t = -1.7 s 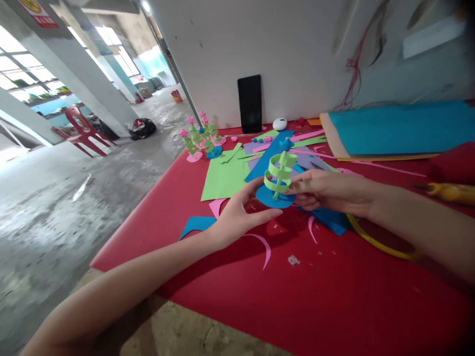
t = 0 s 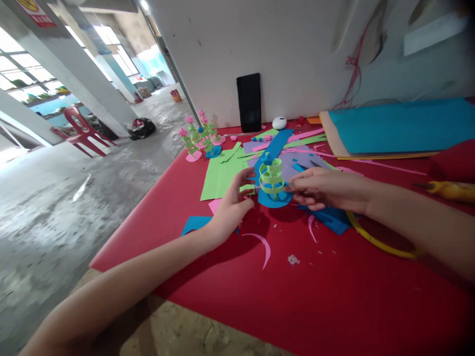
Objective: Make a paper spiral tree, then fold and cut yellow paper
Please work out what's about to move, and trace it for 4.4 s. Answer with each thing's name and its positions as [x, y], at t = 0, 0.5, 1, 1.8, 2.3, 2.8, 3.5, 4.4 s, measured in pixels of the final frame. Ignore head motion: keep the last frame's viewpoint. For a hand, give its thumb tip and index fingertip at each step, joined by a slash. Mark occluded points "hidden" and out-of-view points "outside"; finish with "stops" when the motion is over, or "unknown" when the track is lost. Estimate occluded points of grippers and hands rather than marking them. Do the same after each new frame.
green paper spiral tree with blue base: [272, 182] [269, 193] [275, 198] [276, 198] [277, 190] [271, 194] [189, 151] [188, 153]
left hand: [255, 204]/[258, 170] [254, 202]/[257, 172] [254, 204]/[260, 174] [270, 201]/[268, 187] [269, 196]/[265, 192] [271, 199]/[266, 200] [190, 157]/[189, 158] [190, 161]/[187, 163]
right hand: [282, 193]/[297, 195] [276, 200]/[287, 207] [291, 194]/[285, 186] [282, 193]/[279, 188] [281, 180]/[282, 180] [275, 186]/[275, 186] [292, 160]/[291, 162] [294, 153]/[295, 159]

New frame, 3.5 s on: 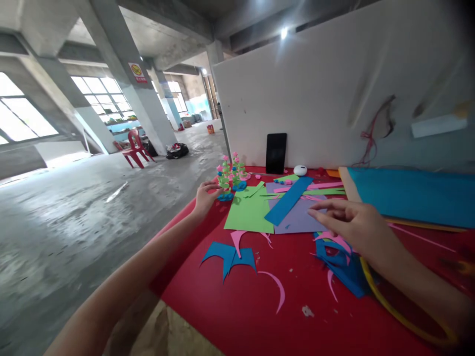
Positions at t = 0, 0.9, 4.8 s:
green paper spiral tree with blue base: [225, 186] [224, 187] [231, 198]

